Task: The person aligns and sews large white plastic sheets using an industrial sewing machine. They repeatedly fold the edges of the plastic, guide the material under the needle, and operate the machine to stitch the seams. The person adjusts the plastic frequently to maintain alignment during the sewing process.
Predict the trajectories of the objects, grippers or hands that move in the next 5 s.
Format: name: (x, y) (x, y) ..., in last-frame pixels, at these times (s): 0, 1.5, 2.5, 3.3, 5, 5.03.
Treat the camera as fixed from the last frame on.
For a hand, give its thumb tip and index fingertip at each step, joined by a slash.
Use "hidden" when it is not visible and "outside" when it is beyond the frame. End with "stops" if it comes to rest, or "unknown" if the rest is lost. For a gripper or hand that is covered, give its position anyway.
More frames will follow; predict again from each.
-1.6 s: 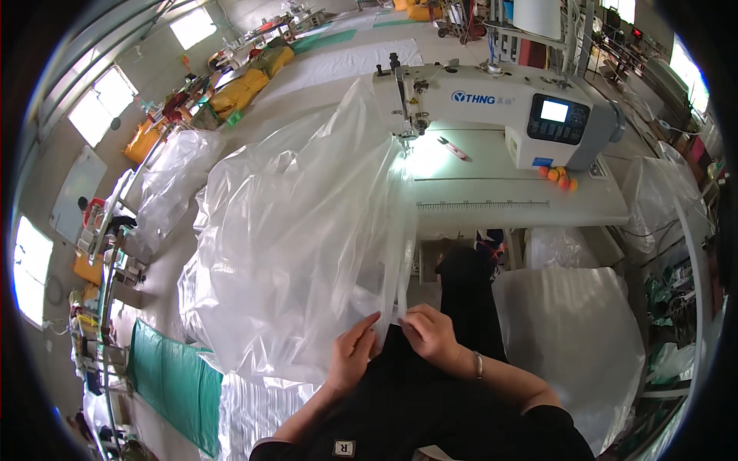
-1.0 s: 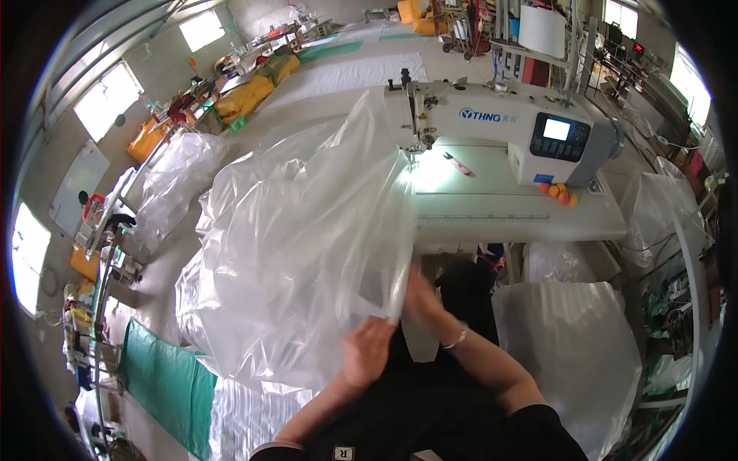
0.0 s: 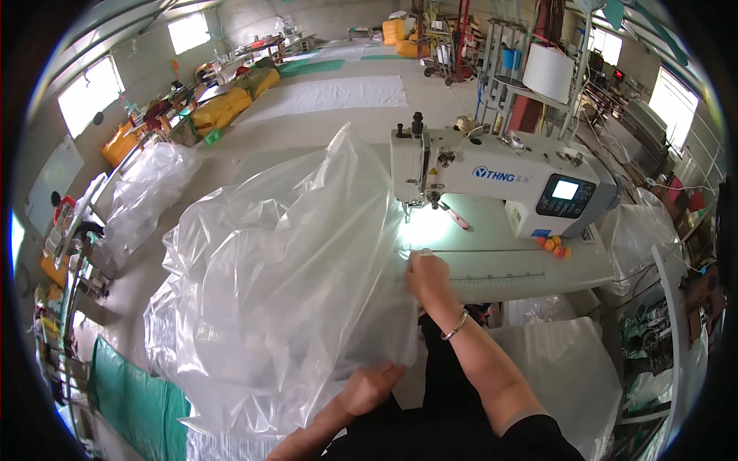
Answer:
large translucent white plastic sheet: (288, 294) (287, 283) (287, 287) (288, 260) (288, 277) (289, 275)
left hand: (389, 382)/(401, 369) (408, 330)/(407, 329) (424, 284)/(426, 266) (391, 240)/(397, 224) (405, 295)/(410, 272) (403, 293)/(408, 270)
right hand: (414, 265)/(414, 265) (408, 244)/(409, 242) (439, 299)/(441, 279) (406, 265)/(409, 251) (411, 255)/(411, 254) (411, 256)/(410, 254)

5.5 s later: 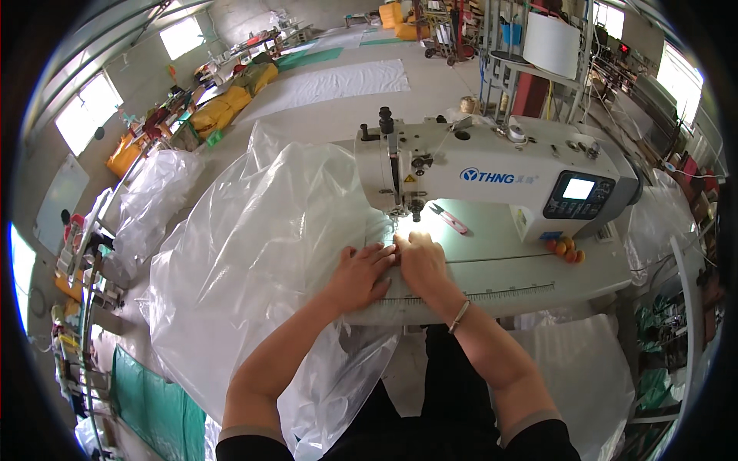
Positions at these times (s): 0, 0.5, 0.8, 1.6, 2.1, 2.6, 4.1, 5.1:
large translucent white plastic sheet: (271, 288) (272, 292) (277, 285) (272, 328) (238, 335) (219, 319) (205, 305) (234, 279)
left hand: (385, 282)/(395, 256) (369, 238)/(369, 233) (267, 208)/(278, 178) (327, 426)/(334, 403) (197, 348)/(196, 338) (232, 369)/(216, 359) (148, 326)/(141, 309) (234, 363)/(236, 353)
right hand: (402, 252)/(400, 242) (402, 241)/(406, 243) (401, 234)/(405, 238) (409, 316)/(418, 309) (316, 382)/(311, 379) (301, 364)/(297, 327) (332, 430)/(331, 432) (371, 359)/(376, 349)

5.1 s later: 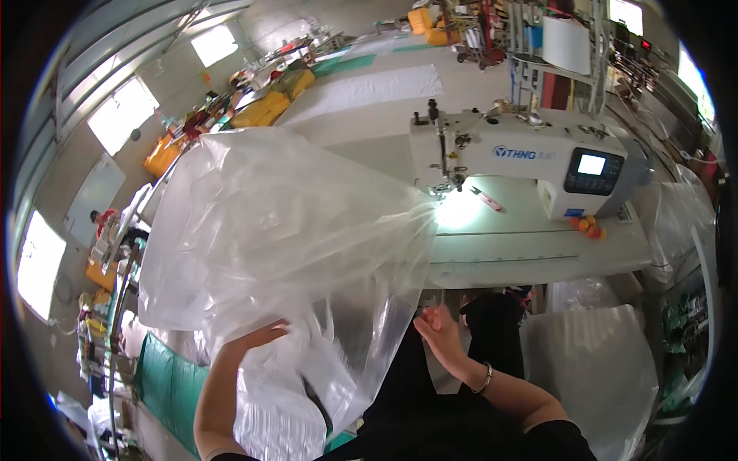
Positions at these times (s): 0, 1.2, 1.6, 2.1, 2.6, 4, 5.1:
large translucent white plastic sheet: (288, 254) (267, 308) (253, 338) (293, 296) (291, 282) (308, 281) (310, 299)
left hand: (281, 332)/(283, 323) (188, 403)/(189, 401) (154, 394)/(153, 395) (250, 431)/(247, 429) (400, 354)/(397, 325) (408, 364)/(427, 348) (457, 315)/(463, 300)
right hand: (415, 325)/(420, 316) (450, 343)/(450, 341) (449, 343)/(447, 341) (446, 377)/(443, 376) (436, 326)/(453, 306) (461, 214)/(467, 220) (451, 310)/(446, 318)

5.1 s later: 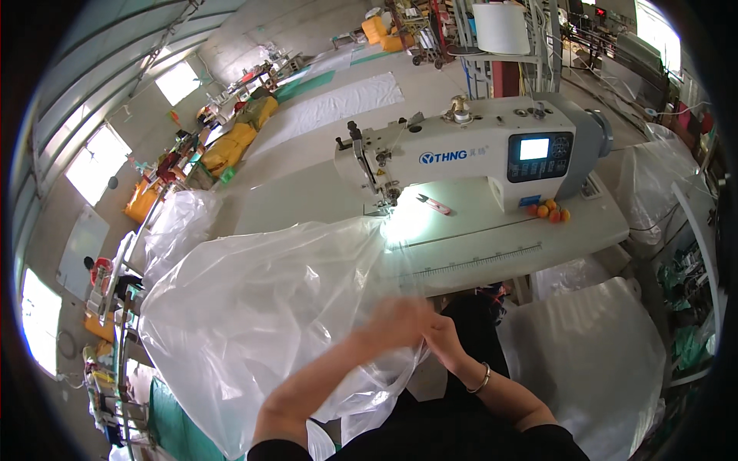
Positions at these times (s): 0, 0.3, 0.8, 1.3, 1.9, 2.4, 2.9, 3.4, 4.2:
left hand: (419, 325)/(424, 310) (385, 261)/(377, 241) (389, 234)/(388, 225) (390, 240)/(391, 234) (387, 237)/(391, 223) (386, 241)/(393, 230) (387, 240)/(392, 230) stops
right hand: (414, 321)/(410, 329) (425, 322)/(422, 326) (393, 235)/(398, 240) (398, 238)/(399, 229) (400, 230)/(406, 227) (512, 164)/(516, 156) (620, 147)/(616, 150) (430, 241)/(434, 238) (401, 232)/(404, 232)

